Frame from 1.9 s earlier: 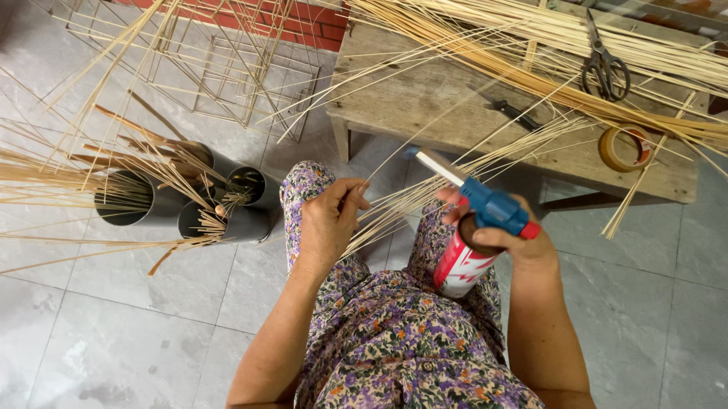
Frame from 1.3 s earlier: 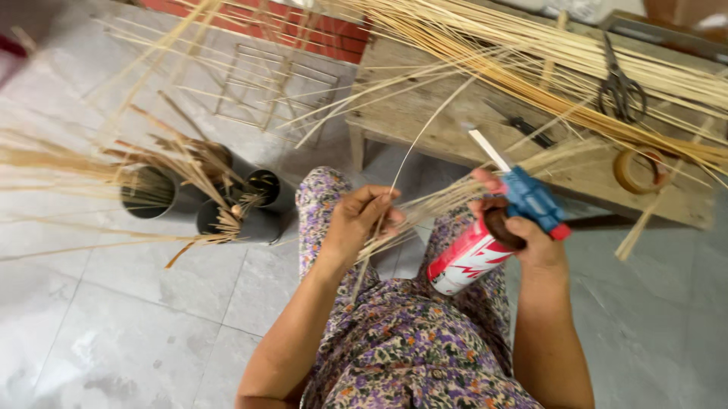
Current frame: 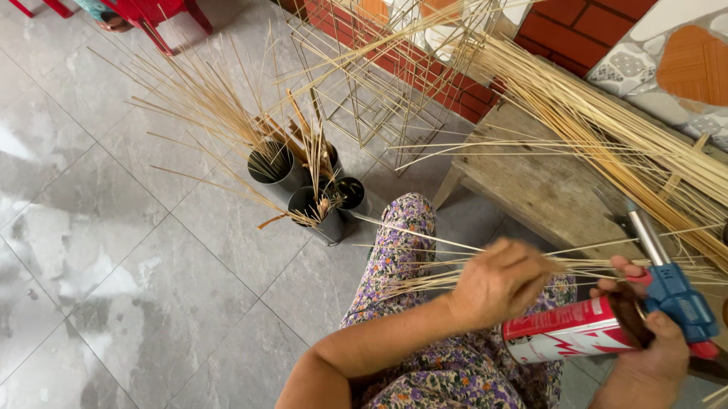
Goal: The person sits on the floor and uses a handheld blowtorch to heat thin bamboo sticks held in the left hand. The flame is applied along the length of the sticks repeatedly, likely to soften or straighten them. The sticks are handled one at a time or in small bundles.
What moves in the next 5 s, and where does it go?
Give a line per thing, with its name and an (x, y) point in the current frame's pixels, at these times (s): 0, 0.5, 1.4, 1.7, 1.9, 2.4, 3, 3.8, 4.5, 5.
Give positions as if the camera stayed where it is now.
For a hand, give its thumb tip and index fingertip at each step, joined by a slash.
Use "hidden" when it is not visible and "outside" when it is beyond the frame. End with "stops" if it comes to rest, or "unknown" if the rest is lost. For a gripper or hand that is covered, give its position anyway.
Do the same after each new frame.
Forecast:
blue blowtorch with red and white gas canister: (626, 316) (620, 315) (618, 322) (658, 322) (653, 320) (604, 332) (586, 335) (588, 317) (618, 323) (614, 324)
thin bamboo stick: (529, 259) (482, 257) (503, 236) (514, 244) (514, 244) (507, 244) (499, 234) (507, 257) (491, 187) (505, 129)
left hand: (546, 282)/(553, 265) (510, 254)/(514, 247) (480, 242)/(486, 234) (479, 249)/(487, 241) (481, 251)/(488, 243) (478, 251)/(485, 242) (473, 242)/(478, 235) (488, 260)/(495, 252) (468, 190)/(469, 186) (500, 128)/(498, 126)
right hand: (647, 316)/(638, 279) (644, 313)/(643, 256) (628, 329)/(618, 277) (681, 324)/(673, 279) (676, 325)/(665, 278) (617, 350)/(597, 293) (588, 349)/(570, 300) (599, 330)/(589, 276) (637, 326)/(628, 279) (625, 330)/(615, 287)

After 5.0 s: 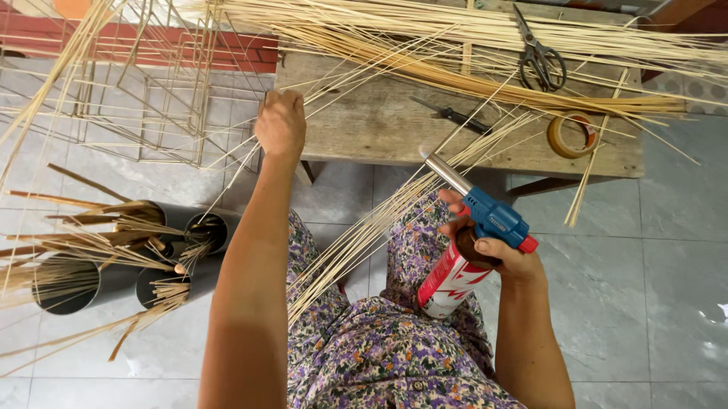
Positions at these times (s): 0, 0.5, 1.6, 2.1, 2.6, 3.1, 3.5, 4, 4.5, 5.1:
blue blowtorch with red and white gas canister: (472, 243) (478, 244) (481, 256) (471, 262) (437, 283) (445, 271) (477, 244) (510, 216) (543, 194) (486, 251)
thin bamboo stick: hidden hidden (358, 216) (319, 210) (337, 193) (353, 195) (367, 199) (383, 200) (390, 202) (382, 199)
left hand: (301, 98)/(298, 97) (327, 146)/(321, 147) (345, 225)/(343, 218) (309, 226)/(308, 218) (306, 242)/(302, 237) (310, 250)/(307, 245) (312, 261)/(310, 256) (312, 272)/(310, 265) stops
right hand: (480, 246)/(459, 206) (484, 248)/(464, 207) (490, 257)/(470, 215) (474, 264)/(452, 221) (433, 298)/(412, 263) (446, 282)/(420, 240) (480, 250)/(458, 201) (519, 214)/(502, 170) (556, 187)/(540, 149) (492, 258)/(465, 211)

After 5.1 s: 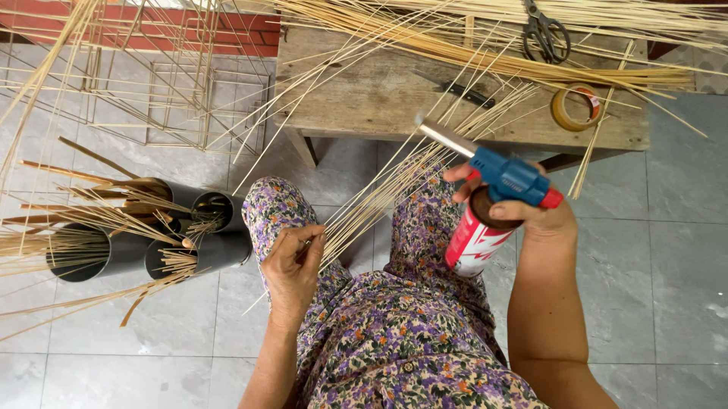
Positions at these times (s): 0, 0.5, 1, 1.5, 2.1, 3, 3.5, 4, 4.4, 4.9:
blue blowtorch with red and white gas canister: (491, 207) (467, 223) (450, 234) (477, 190) (448, 212) (449, 193) (454, 186) (440, 224) (480, 182) (523, 154)
thin bamboo stick: (389, 162) (376, 161) (355, 156) (364, 160) (307, 159) (360, 166) (394, 158) (342, 150) (345, 154) (348, 157)
left hand: (322, 235)/(319, 229) (319, 228)/(317, 221) (319, 225)/(316, 218) (320, 232)/(318, 223) (294, 188)/(292, 187) (382, 163)/(382, 161) (358, 184)/(350, 165) (328, 168)/(328, 160) (325, 180)/(325, 173) (318, 195)/(318, 186)
right hand: (497, 213)/(471, 168) (473, 239)/(444, 206) (450, 253)/(423, 219) (480, 192)/(460, 148) (447, 226)/(424, 191) (456, 193)/(436, 139) (461, 188)/(436, 136) (441, 238)/(412, 193) (483, 182)/(462, 137) (534, 150)/(517, 111)

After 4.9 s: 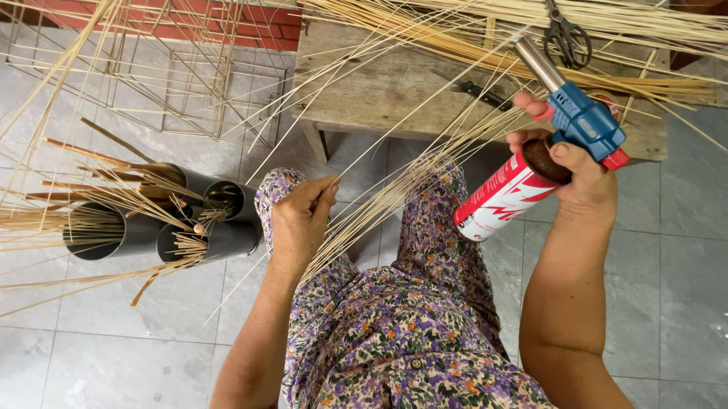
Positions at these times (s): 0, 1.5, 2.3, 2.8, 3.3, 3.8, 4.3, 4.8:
blue blowtorch with red and white gas canister: (544, 157) (531, 143) (489, 195) (495, 198) (491, 197) (512, 182) (516, 188) (509, 186)
thin bamboo stick: (366, 151) (364, 163) (363, 164) (360, 150) (353, 56) hidden hidden hidden
thin bamboo stick: hidden hidden hidden hidden hidden hidden (394, 172) (373, 166)
left hand: (335, 187)/(335, 178) (338, 195)/(339, 186) (337, 193)/(340, 184) (341, 175)/(343, 166) (350, 72)/(351, 70) (366, 86)/(362, 73) (384, 180)/(380, 179) (351, 182)/(347, 180)
right hand: (556, 153)/(539, 113) (539, 135)/(524, 104) (487, 201)/(467, 164) (493, 205)/(471, 163) (489, 203)/(467, 165) (520, 181)/(503, 147) (519, 179)/(517, 145) (513, 176)/(511, 146)

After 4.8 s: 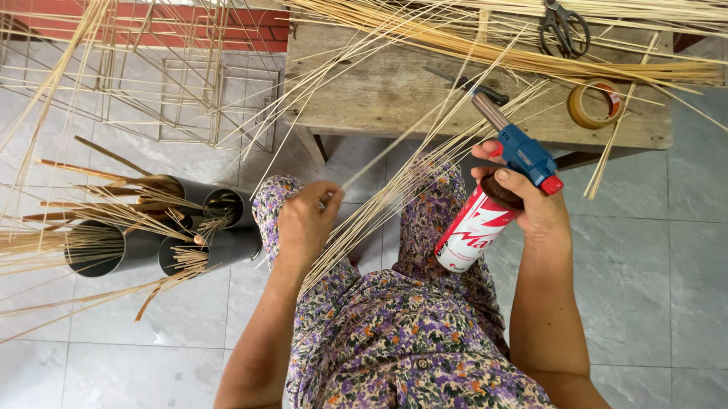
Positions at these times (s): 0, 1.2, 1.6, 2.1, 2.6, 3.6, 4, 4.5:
blue blowtorch with red and white gas canister: (498, 185) (466, 193) (515, 156) (571, 118) (528, 148) (509, 158) (552, 120) (559, 110)
thin bamboo stick: (362, 172) (372, 141) (385, 137) (393, 132) (388, 135) (379, 141) (395, 142) (396, 145)
left hand: (340, 189)/(336, 186) (325, 199)/(323, 196) (322, 208)/(321, 204) (318, 210)/(318, 206) (316, 210)/(315, 204) (320, 214)/(318, 207) (324, 217)/(322, 209) (324, 219)/(322, 210)
right hand: (502, 176)/(498, 145) (455, 193)/(443, 158) (519, 145)/(515, 108) (582, 96)/(574, 68) (531, 142)/(518, 106) (505, 156)/(492, 115) (556, 108)/(546, 77) (566, 91)/(561, 64)

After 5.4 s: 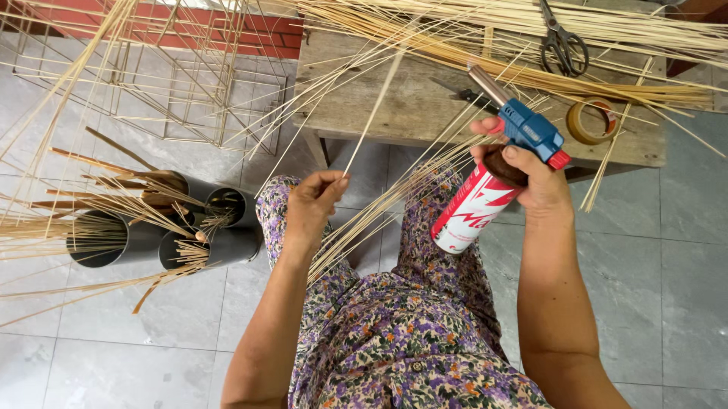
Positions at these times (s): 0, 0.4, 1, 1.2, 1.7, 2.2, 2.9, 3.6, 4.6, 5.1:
blue blowtorch with red and white gas canister: (502, 164) (468, 169) (474, 160) (479, 162) (492, 172) (476, 185) (500, 170) (452, 215) (447, 195) (504, 178)
thin bamboo stick: (366, 127) (346, 125) (338, 156) (315, 162) (360, 147) (356, 153) (358, 160) (357, 159) (380, 191) (329, 119)
left hand: (344, 183)/(345, 178) (381, 139)/(379, 136) (422, 169)/(424, 166) (399, 169)/(392, 148) (347, 165)/(347, 162) (345, 171)/(346, 167) (340, 184)/(339, 174) (344, 182)/(344, 177) (375, 200)/(376, 189) (328, 124)/(324, 117)
right hand: (508, 152)/(495, 120) (476, 146)/(465, 120) (471, 143)/(467, 126) (477, 145)/(471, 126) (494, 163)/(490, 119) (474, 177)/(464, 134) (504, 166)/(490, 129) (444, 218)/(424, 181) (445, 193)/(428, 152) (517, 166)/(501, 134)

